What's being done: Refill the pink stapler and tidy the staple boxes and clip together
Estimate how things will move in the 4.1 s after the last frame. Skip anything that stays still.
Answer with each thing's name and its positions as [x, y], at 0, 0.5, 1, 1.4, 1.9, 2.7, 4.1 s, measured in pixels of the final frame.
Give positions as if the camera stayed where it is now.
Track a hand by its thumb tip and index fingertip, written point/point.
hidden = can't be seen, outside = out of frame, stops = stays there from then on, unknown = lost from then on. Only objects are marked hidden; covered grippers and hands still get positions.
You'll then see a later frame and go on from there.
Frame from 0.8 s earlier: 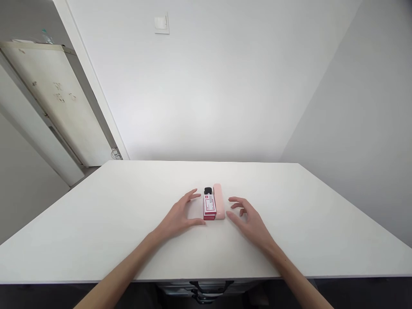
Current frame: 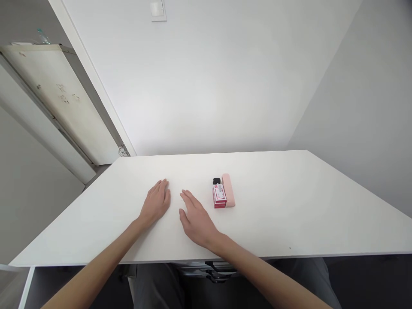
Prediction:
red and white staple box: [220, 196] [220, 196] [233, 194] [257, 190] [287, 190] [294, 193] [294, 193]
pink stapler: [229, 190] [229, 190] [243, 190] [268, 185] [297, 185] [306, 186] [306, 186]
black binder clip: [216, 181] [216, 181] [229, 180] [248, 177] [275, 177] [283, 179] [283, 179]
right hand: [182, 210]/[181, 194] [186, 182]/[199, 174] [201, 181]/[212, 172] [221, 179]/[229, 170] [247, 178]/[253, 169] [257, 184]/[259, 176] [245, 193]/[245, 181]

